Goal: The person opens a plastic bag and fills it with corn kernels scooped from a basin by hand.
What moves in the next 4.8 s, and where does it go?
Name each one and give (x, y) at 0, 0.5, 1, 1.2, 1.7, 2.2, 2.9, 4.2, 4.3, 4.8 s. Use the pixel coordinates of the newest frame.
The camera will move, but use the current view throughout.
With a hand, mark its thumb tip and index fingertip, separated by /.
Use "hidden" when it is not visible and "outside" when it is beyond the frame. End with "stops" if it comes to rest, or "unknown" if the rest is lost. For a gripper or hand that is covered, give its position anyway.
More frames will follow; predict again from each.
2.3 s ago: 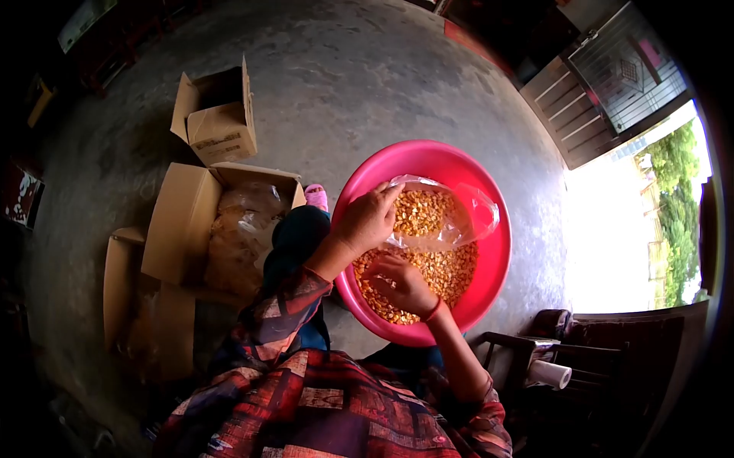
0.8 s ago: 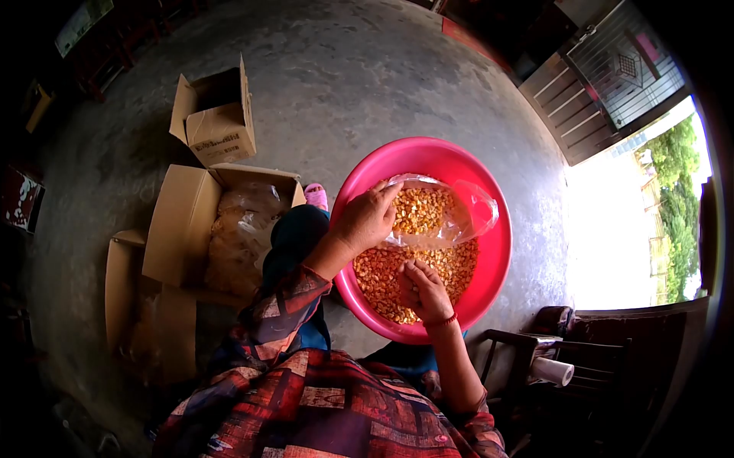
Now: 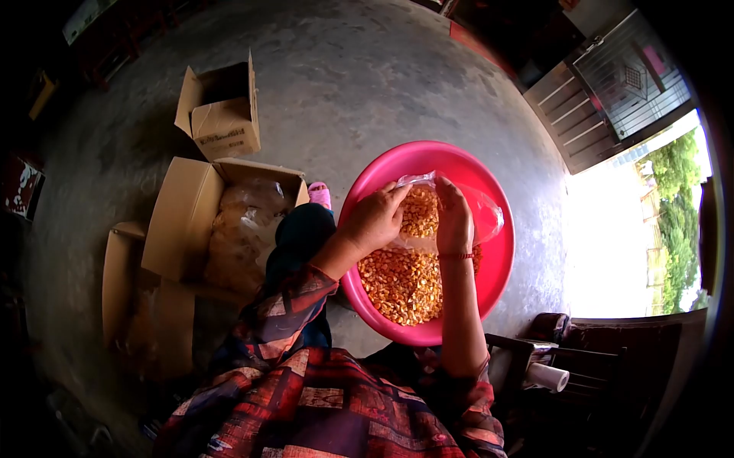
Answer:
right hand: (455, 187)/(445, 178) (367, 272)/(361, 255) (366, 287)/(368, 281) (367, 290)/(376, 290) (424, 253)/(417, 259) (451, 228)/(441, 237) (441, 224)/(429, 229) (386, 250)/(379, 260) (394, 245)/(388, 254) (430, 224)/(418, 236)

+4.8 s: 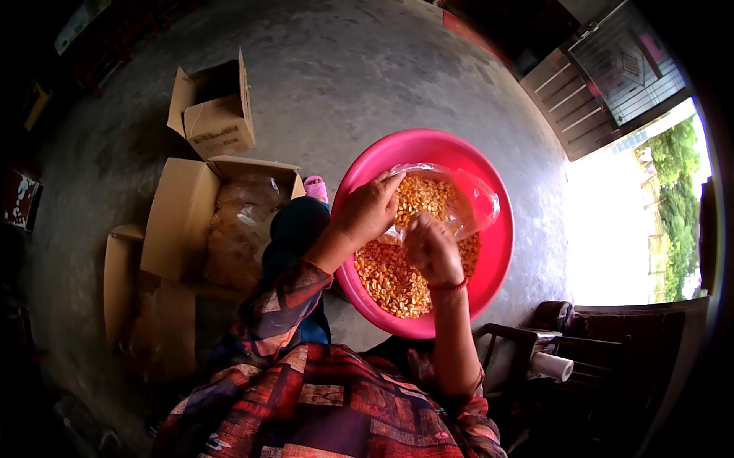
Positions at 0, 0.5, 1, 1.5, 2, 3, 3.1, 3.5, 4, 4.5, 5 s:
clear plastic bag of corn kernels: (434, 200) (424, 203) (431, 209) (497, 206) (458, 226) (458, 220) (462, 221) (468, 223) (462, 221) stops
left hand: (394, 194)/(403, 172) (393, 195)/(407, 170) (391, 191)/(409, 177) (469, 140)/(488, 130) (388, 180)/(399, 151) (415, 171)/(416, 172) (417, 172)/(417, 176) (427, 175)/(429, 194) (422, 175)/(424, 194) (415, 172)/(418, 188) (414, 172)/(417, 189)
right hand: (425, 214)/(413, 227) (433, 198)/(431, 189) (479, 217)/(476, 208) (559, 219)/(558, 188) (503, 269)/(515, 244) (502, 254)/(518, 236) (508, 259)/(526, 242) (393, 295)/(386, 279) (358, 261)/(359, 256) (365, 269)/(366, 270) (372, 263)/(369, 271)

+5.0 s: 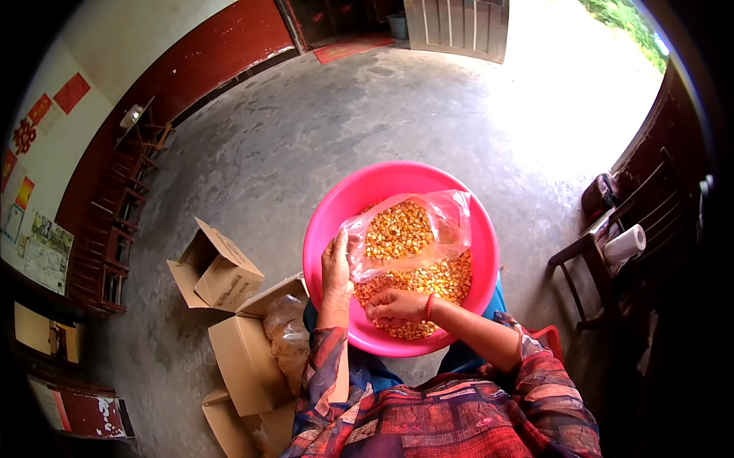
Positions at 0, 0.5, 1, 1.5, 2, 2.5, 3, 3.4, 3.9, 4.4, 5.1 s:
right hand: (367, 313)/(370, 321) (368, 227)/(366, 238) (359, 260)/(355, 262) (363, 313)/(362, 308) (359, 323)/(371, 322) (355, 309)/(362, 320) (359, 256)/(358, 273) (374, 218)/(373, 231) (355, 305)/(358, 307) (361, 315)/(363, 311) (360, 303)/(359, 311)

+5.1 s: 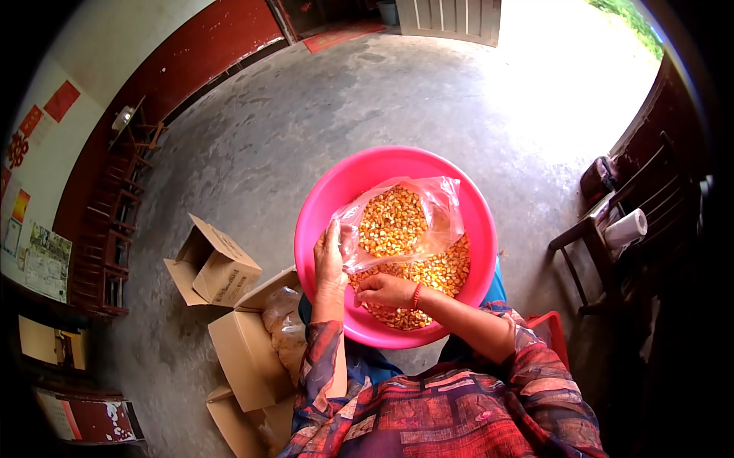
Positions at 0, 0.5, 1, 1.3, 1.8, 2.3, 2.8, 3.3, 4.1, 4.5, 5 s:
right hand: (356, 294)/(354, 302) (354, 298)/(361, 312) (350, 235)/(354, 254) (364, 220)/(370, 227) (353, 290)/(361, 291) (359, 302)/(359, 298) (345, 303)/(355, 310) (350, 310)/(362, 322) (356, 262)/(359, 273) (362, 303)/(352, 292) (360, 313)/(370, 309)

